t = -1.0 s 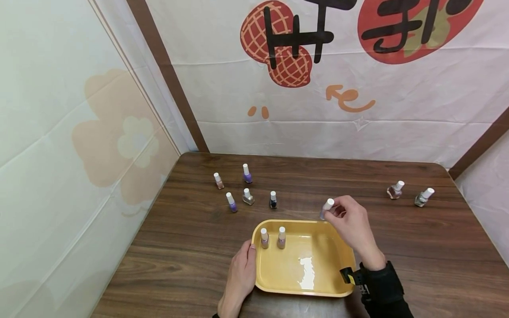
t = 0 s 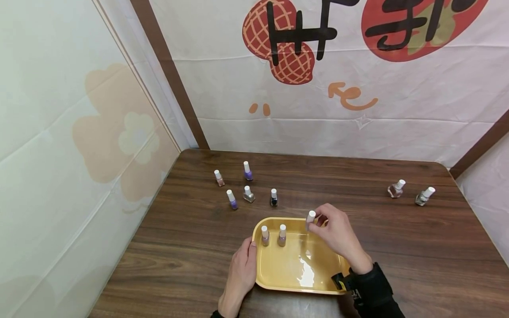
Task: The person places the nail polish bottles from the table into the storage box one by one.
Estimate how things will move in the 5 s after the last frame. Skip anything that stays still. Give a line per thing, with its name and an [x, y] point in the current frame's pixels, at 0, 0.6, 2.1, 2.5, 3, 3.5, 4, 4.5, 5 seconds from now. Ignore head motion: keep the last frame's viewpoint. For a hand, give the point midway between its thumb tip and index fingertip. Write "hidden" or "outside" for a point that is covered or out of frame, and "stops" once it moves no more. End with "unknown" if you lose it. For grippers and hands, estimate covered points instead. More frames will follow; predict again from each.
light blue nail polish bottle: [309, 220] [304, 228] [299, 235] stops
right hand: [300, 223] [294, 232] [289, 238] [290, 237] [289, 238] [288, 238] [289, 238] [296, 232] [318, 218]

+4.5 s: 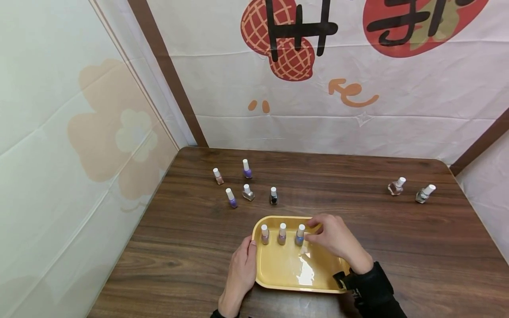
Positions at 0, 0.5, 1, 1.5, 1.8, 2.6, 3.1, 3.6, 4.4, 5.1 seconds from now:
right hand: [295, 231] [318, 217] [359, 198] [388, 191] [390, 190] [389, 185] stops

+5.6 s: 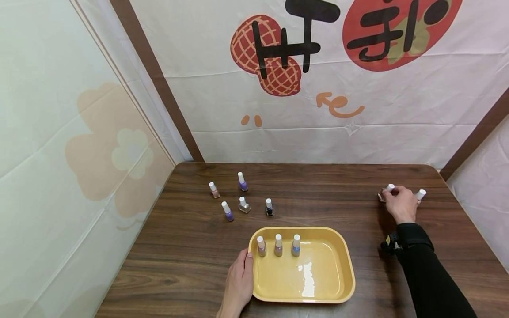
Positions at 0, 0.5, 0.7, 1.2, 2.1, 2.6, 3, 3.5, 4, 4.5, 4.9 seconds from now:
square pinkish-brown nail polish bottle: [386, 193] [382, 191] [381, 190] [373, 186] [356, 186] [349, 194] [343, 200] [335, 208] [323, 222] [317, 230] [314, 234]
right hand: [378, 190] [374, 188] [372, 188] [364, 183] [347, 185] [339, 193] [333, 200] [324, 209] [313, 222] [306, 230] [303, 234]

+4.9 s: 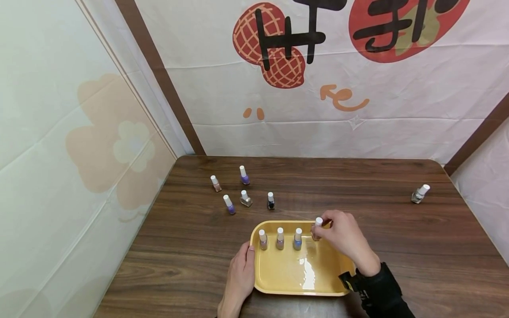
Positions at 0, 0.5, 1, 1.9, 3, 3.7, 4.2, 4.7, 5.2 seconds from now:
square pinkish-brown nail polish bottle: [317, 229] [316, 233] [315, 235] [314, 237] stops
right hand: [305, 229] [305, 234] [306, 236] [305, 238] [306, 240] [307, 240] [309, 230] [343, 204] [381, 195]

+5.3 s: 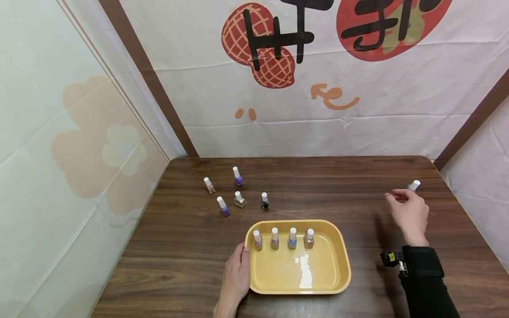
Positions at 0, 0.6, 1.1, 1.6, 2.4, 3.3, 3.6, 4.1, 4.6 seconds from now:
right hand: [380, 192] [402, 193] [404, 191] [402, 189] stops

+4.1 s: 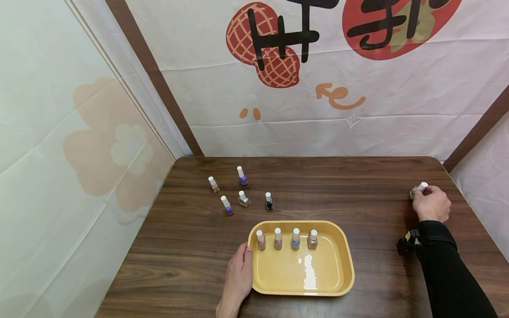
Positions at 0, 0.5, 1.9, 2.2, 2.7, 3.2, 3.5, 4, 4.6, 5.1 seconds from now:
square gray-green nail polish bottle: [418, 190] [417, 190] [411, 188] [408, 187] [402, 187] [391, 185] [384, 187] [373, 192] [364, 197] [361, 202]
right hand: [409, 190] [409, 189] [403, 185] [398, 184] [392, 184] [382, 182] [373, 184] [363, 190] [354, 195] [350, 200]

